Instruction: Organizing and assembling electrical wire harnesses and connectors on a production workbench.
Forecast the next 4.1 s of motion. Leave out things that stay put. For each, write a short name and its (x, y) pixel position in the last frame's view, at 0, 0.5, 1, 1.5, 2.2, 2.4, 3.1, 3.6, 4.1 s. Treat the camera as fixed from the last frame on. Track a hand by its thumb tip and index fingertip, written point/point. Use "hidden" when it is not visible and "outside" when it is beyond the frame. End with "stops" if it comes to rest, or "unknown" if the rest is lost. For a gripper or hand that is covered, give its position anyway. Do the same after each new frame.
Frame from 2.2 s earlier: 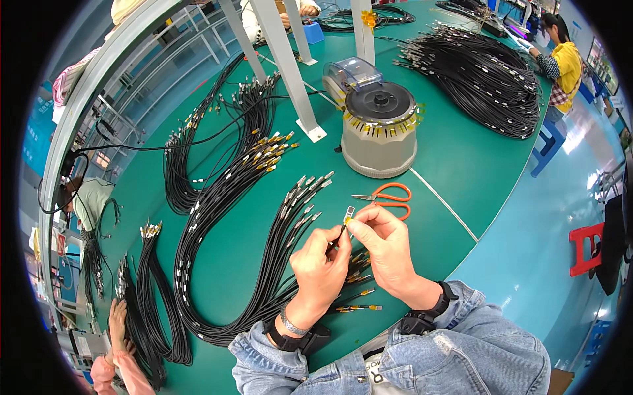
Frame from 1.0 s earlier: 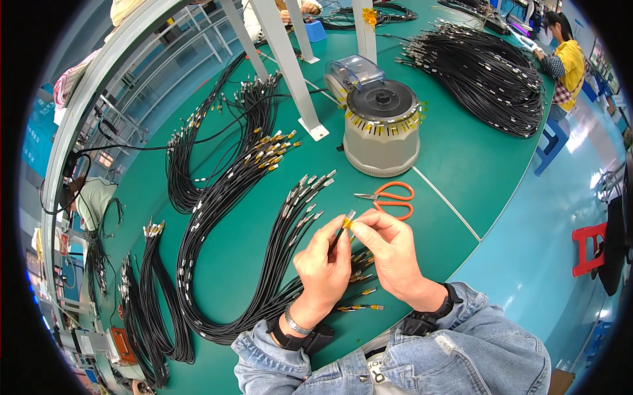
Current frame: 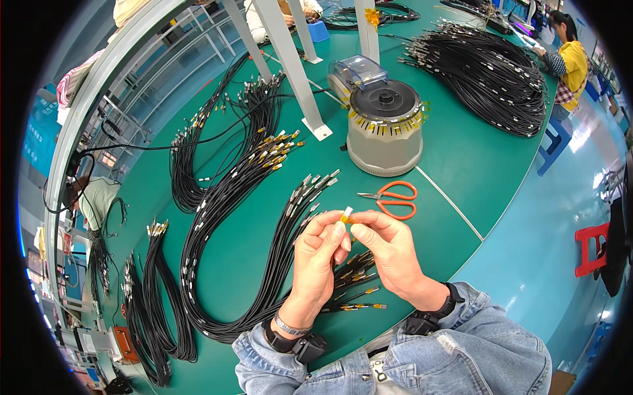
black cable with metal connector: (343, 221) (341, 217) (347, 222) (350, 222) (333, 245) (333, 245) (333, 245) (333, 245) hidden
piece of yellow tape: (345, 218) (342, 215) (349, 222) (351, 221) (338, 239) (335, 243) (335, 243) (335, 243) hidden
piece of yellow tape: hidden hidden hidden hidden hidden hidden hidden (422, 88) (305, 258)
left hand: (341, 225)/(345, 219) (339, 224)/(340, 224) (344, 228)/(347, 234) (343, 229)/(351, 238) (333, 234)/(332, 233) (299, 249)/(292, 243) (288, 259)/(285, 258) (292, 260)/(292, 259) (292, 263)/(286, 264)
right hand: (358, 230)/(350, 223) (358, 225)/(354, 225) (358, 227)/(357, 228) (355, 228)/(356, 227) (391, 206)/(383, 207) (424, 183)/(416, 185) (436, 93)/(434, 97) (420, 95)/(420, 101) (309, 262)/(310, 262)

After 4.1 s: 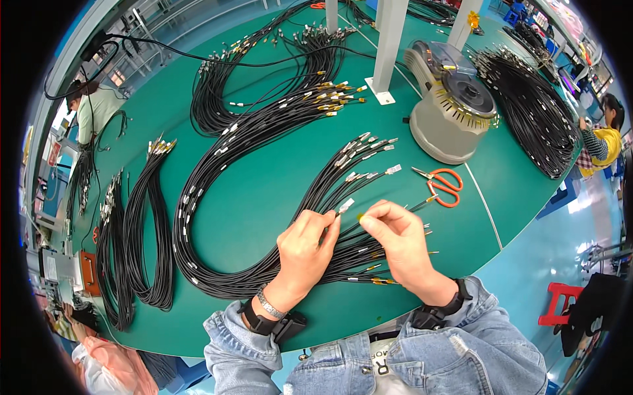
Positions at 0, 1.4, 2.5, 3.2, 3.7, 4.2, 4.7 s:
black cable with metal connector: (339, 211) (343, 213) (342, 214) (342, 216) (341, 217) (338, 222) (346, 225)
piece of yellow tape: (361, 216) (345, 212) (343, 216) (342, 216) (341, 217) (338, 221) (346, 224)
left hand: (334, 219)/(329, 218) (336, 221)/(334, 217) (332, 220)/(336, 209) (336, 222)/(336, 227) (334, 223)/(339, 231) (332, 225)/(339, 241) (339, 226)/(347, 240)
right hand: (365, 222)/(366, 222) (350, 216)/(349, 219) (348, 221)/(346, 221) (348, 219)/(346, 220) (347, 220)/(345, 220) (343, 222)/(339, 221) (353, 213)/(343, 217)

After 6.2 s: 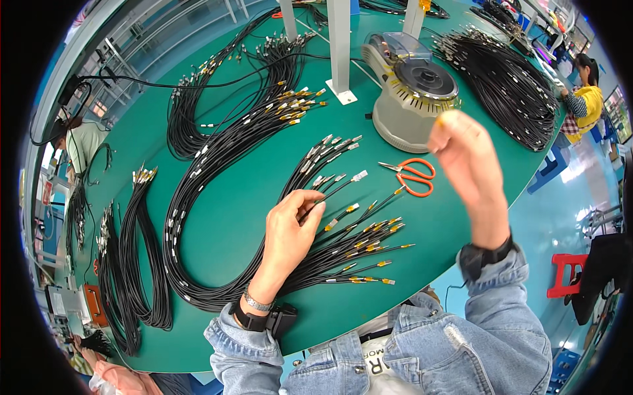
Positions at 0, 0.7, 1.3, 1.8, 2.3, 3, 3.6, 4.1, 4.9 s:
orange-handled scissors: (411, 175) (411, 175) (403, 172) (359, 207) (333, 219) (335, 220) (403, 167) stops
black cable with metal connector: (350, 181) (352, 188) (327, 176) (305, 186) (310, 193) (309, 196) (324, 191) (343, 183) (356, 199)
piece of yellow tape: (439, 122) (365, 197) hidden hidden hidden hidden hidden hidden (361, 204)
left hand: (322, 207)/(319, 200) (349, 196)/(346, 189) (323, 183)/(325, 182) (307, 197)/(311, 195) (313, 206)/(314, 205) (316, 209)/(318, 210) (325, 203)/(326, 203) (340, 197)/(340, 191) (354, 210)/(351, 200)
right hand: (450, 120)/(447, 131) (370, 199)/(373, 194) (417, 176)/(409, 148) (341, 229)/(350, 156) (323, 231)/(337, 157) (330, 227)/(338, 163) (403, 174)/(407, 135) (407, 169)/(407, 138) (366, 206)/(370, 203)

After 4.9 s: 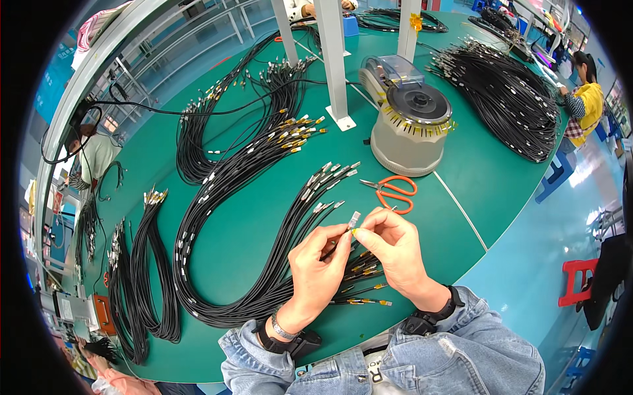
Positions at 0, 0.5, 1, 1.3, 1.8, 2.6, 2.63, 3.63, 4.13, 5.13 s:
left hand: (348, 237)/(345, 228) (351, 239)/(349, 231) (351, 242)/(345, 229) (349, 244)/(350, 229) (349, 241)/(347, 225) (347, 240)/(347, 230) (346, 240)/(346, 230) (345, 239)/(346, 231) (346, 239)/(346, 239) (340, 234)/(349, 248)

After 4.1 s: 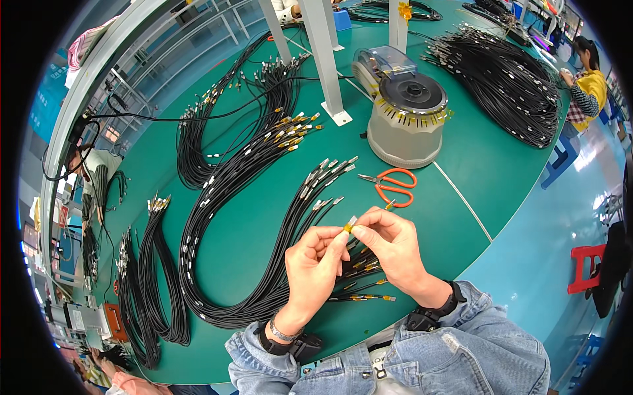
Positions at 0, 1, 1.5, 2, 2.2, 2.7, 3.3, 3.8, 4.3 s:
black cable with metal connector: (348, 227) (348, 229) (350, 232) (348, 240) (352, 238) (368, 228) hidden hidden hidden
piece of yellow tape: (348, 227) (348, 229) (350, 232) (349, 240) (354, 236) hidden hidden hidden hidden
piece of yellow tape: hidden hidden hidden hidden hidden hidden (457, 93) (377, 219) (395, 213)
left hand: (344, 236)/(344, 236) (337, 231)/(348, 245) (351, 234)/(353, 243) (349, 239)/(345, 237) (356, 242)/(351, 240) (353, 241)/(353, 233) (309, 236)/(302, 229) (304, 237)/(299, 236) (310, 235)/(310, 221)
right hand: (356, 229)/(355, 228) (356, 229)/(349, 226) (360, 227)/(352, 224) (356, 235)/(350, 232) (361, 232)/(355, 229) (456, 132)/(449, 128) (461, 93)/(462, 106) (384, 212)/(388, 225) (401, 206)/(406, 221)

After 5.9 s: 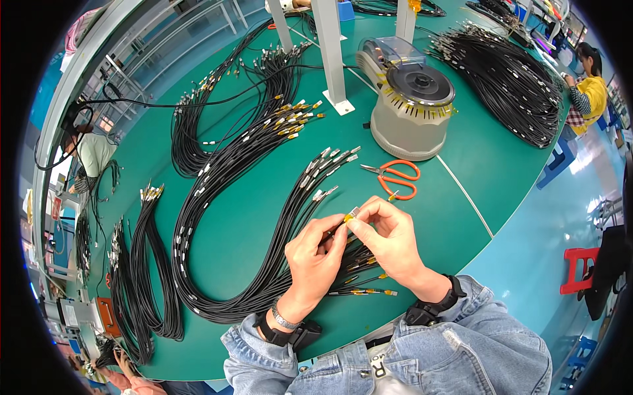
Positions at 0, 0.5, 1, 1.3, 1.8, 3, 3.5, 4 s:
left hand: (343, 227)/(340, 218) (343, 229)/(339, 218) (343, 227)/(345, 213) (340, 227)/(339, 209) (343, 228)/(341, 217) (340, 225)/(342, 228) (339, 226)/(343, 234) (338, 227)/(344, 246)

